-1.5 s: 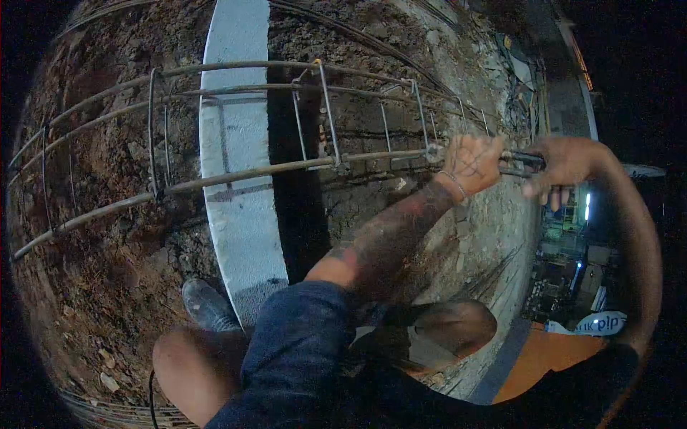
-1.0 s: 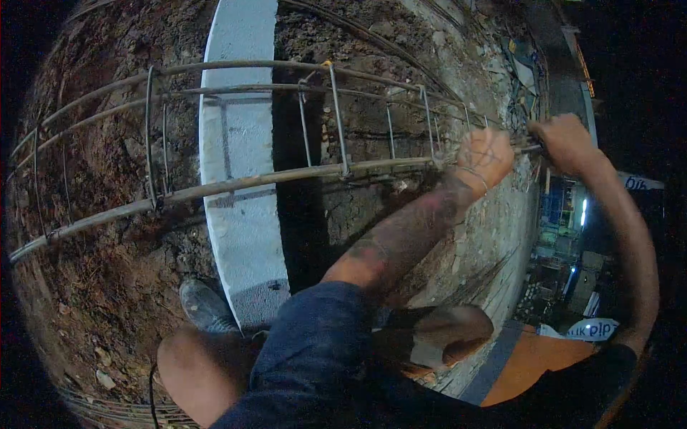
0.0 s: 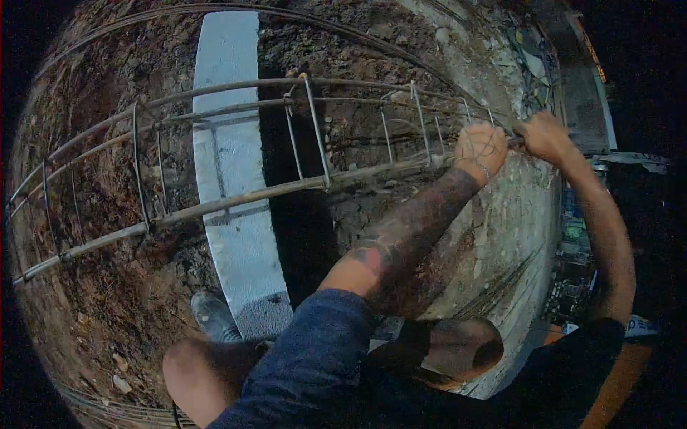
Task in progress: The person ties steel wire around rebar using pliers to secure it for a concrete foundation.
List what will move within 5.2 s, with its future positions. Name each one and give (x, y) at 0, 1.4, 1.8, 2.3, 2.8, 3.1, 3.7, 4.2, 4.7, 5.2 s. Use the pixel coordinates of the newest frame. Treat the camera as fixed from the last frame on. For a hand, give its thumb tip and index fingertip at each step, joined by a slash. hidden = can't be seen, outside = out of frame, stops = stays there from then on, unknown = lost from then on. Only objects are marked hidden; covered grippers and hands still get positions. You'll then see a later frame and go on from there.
long steel pliers: (505, 144) (511, 175) (507, 187) (508, 215) (500, 220) (498, 224) (502, 217) (508, 218) (481, 273) (427, 261)
left hand: (498, 145)/(492, 145) (510, 177)/(499, 159) (510, 195)/(504, 174) (506, 207)/(503, 196) (492, 229)/(492, 208) (498, 214)/(497, 205) (493, 217)/(494, 208) (502, 214)/(505, 203) (463, 262)/(473, 244) (466, 241)/(475, 225)
right hand: (520, 146)/(523, 132) (550, 188)/(559, 183) (534, 203)/(542, 177) (521, 252)/(530, 241) (514, 255)/(522, 238) (519, 240)/(515, 229) (516, 230)/(528, 226) (523, 241)/(536, 222) (486, 297)/(495, 272) (443, 290)/(444, 274)

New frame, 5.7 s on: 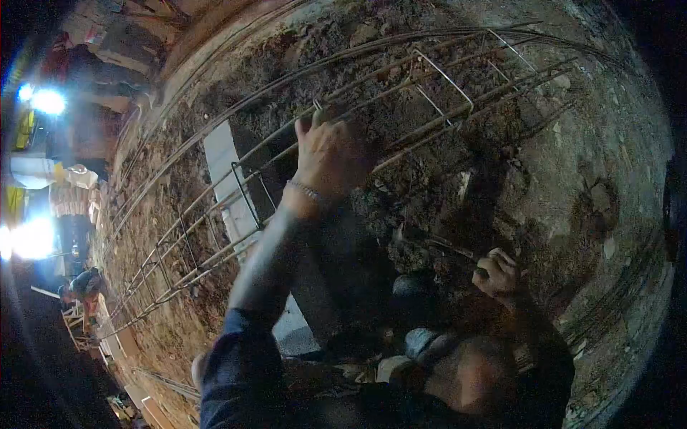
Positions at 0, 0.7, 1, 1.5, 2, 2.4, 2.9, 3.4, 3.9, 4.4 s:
long steel pliers: (445, 246) (480, 238) (480, 189) (459, 216) (483, 191) (470, 198) (488, 230) (479, 249) (466, 273) (466, 273)
bundle of thin tie wire: hidden hidden hidden hidden hidden hidden (225, 40) (75, 149) (198, 101) (235, 92)
left hand: (373, 149)/(347, 136) (348, 105)/(347, 106) (310, 85)/(303, 81) (272, 45)/(286, 55) (288, 106)/(285, 88) (256, 122)/(260, 111) (202, 40)/(216, 50) (36, 169)/(69, 181) (125, 126)/(153, 112) (163, 141)/(187, 136)
right hand: (475, 274)/(480, 263) (488, 257)/(494, 242) (488, 236)/(484, 250) (473, 253)/(475, 253) (498, 277)/(489, 235) (493, 245)/(491, 260) (495, 259)/(503, 254) (84, 167)/(110, 77) (249, 74)/(263, 74) (292, 54)/(312, 49)

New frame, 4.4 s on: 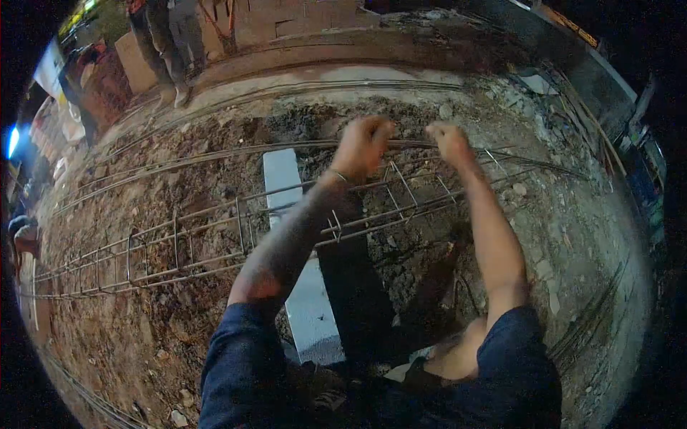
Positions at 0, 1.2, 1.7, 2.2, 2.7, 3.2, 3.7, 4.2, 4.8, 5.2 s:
bundle of thin tie wire: (408, 131) (323, 62) (326, 64) (291, 90) (297, 114) (367, 168) (389, 131) (330, 155) (392, 148) (413, 130)
left hand: (389, 126)/(387, 134) (269, 29)/(320, 20) (268, 39)/(309, 41) (220, 59)/(264, 62) (259, 48)/(269, 87) (367, 167)/(357, 139) (371, 112)/(381, 122) (258, 83)/(284, 97) (367, 148)/(357, 151) (390, 143)/(386, 161)
right hand: (430, 130)/(429, 132) (325, 72)/(330, 65) (358, 75)/(354, 56) (317, 116)/(311, 93) (323, 157)/(321, 139) (380, 182)/(379, 175) (406, 140)/(398, 139) (350, 171)/(354, 169) (421, 147)/(411, 139) (448, 112)/(449, 108)

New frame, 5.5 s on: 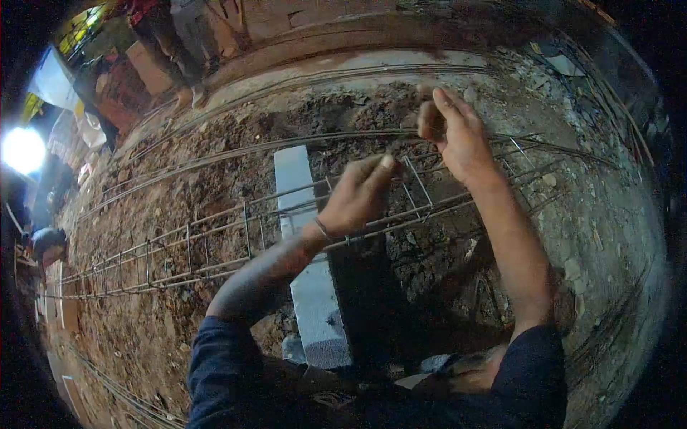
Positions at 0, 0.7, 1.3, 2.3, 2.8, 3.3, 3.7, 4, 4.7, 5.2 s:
bundle of thin tie wire: (412, 150) (382, 267) (385, 263) (374, 249) (387, 236) (360, 244) (360, 241) (363, 240) (367, 243) (374, 248)
left hand: (391, 157)/(398, 177) (364, 204)/(356, 197) (336, 172)/(339, 155) (338, 168)/(330, 165) (330, 173)/(321, 174) (325, 164)/(320, 169) (319, 175)/(318, 169) (319, 179)/(317, 177) (322, 177)/(322, 178) (317, 189)/(312, 187)
right hand: (444, 91)/(425, 95) (399, 125)/(401, 140) (351, 174)/(349, 175) (362, 191)/(368, 193) (351, 180)/(356, 187) (335, 185)/(337, 191) (333, 191)/(334, 189) (326, 185)/(329, 189) (329, 182)/(343, 187) (328, 172)/(332, 175)

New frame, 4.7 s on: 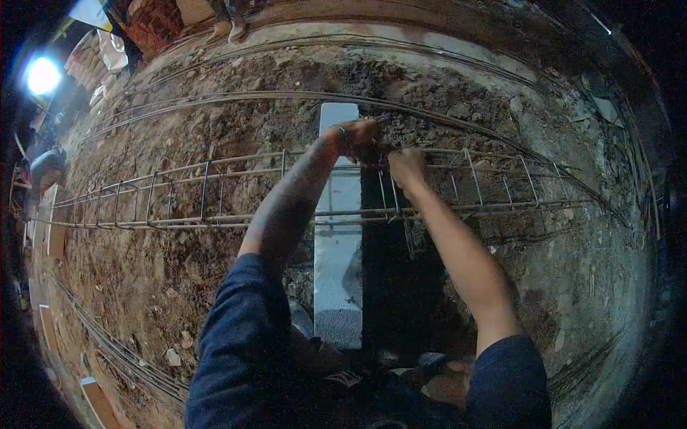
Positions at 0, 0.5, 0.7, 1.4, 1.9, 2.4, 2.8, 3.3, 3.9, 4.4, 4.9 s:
bundle of thin tie wire: (408, 227) (413, 234) (411, 224) (394, 227) (390, 228) hidden hidden hidden hidden hidden (389, 153)
left hand: (385, 146)/(376, 145) (368, 156)/(360, 152) (355, 156)/(348, 150) (371, 147)/(369, 150) (358, 153)/(359, 148) (367, 148)/(369, 143) (376, 151)/(379, 147) (369, 144)/(372, 140) (372, 149)/(379, 147) (378, 141)/(380, 142) (378, 139)/(378, 136)
right hand: (384, 153)/(394, 161) (389, 142)/(388, 145) (383, 143)/(384, 156) (388, 140)/(402, 153) (384, 145)/(401, 151) (381, 147)/(384, 145) (384, 165)/(391, 167) (382, 157)/(387, 167) (378, 158)/(393, 165) (383, 160)/(392, 163) (393, 159)/(399, 164)

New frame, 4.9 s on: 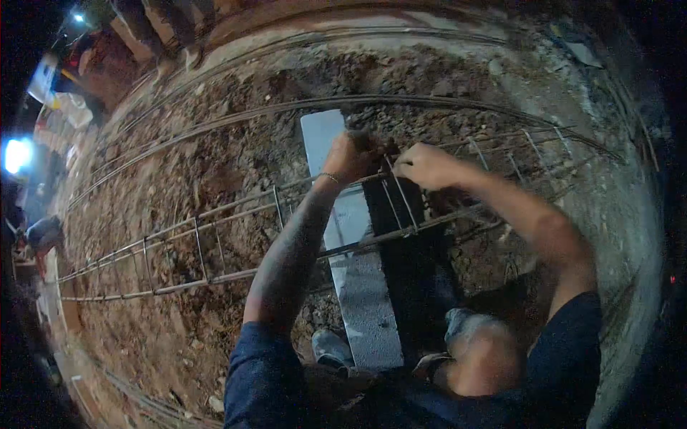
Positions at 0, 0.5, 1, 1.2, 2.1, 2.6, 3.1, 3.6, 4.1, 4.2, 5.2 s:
bundle of thin tie wire: (391, 163) (386, 145) (382, 135) (367, 126) hidden hidden hidden hidden hidden hidden hidden
left hand: (375, 151)/(374, 147) (383, 147)/(375, 148) (383, 151)/(383, 143) (378, 140)/(372, 149) (374, 145)/(365, 135) (374, 137)/(371, 127) (378, 154)/(368, 143) (377, 141)/(367, 136) (372, 147)/(367, 138) (363, 155)/(359, 150) (373, 140)/(364, 150)
right hand: (397, 170)/(404, 172) (392, 141)/(392, 131) (383, 130)/(379, 120) (363, 111)/(362, 102) (389, 148)/(390, 147) (400, 148)/(402, 149) (385, 157)/(390, 154) (492, 145)/(500, 146) (590, 284)/(591, 289) (602, 276)/(600, 280) (590, 178)/(579, 183)

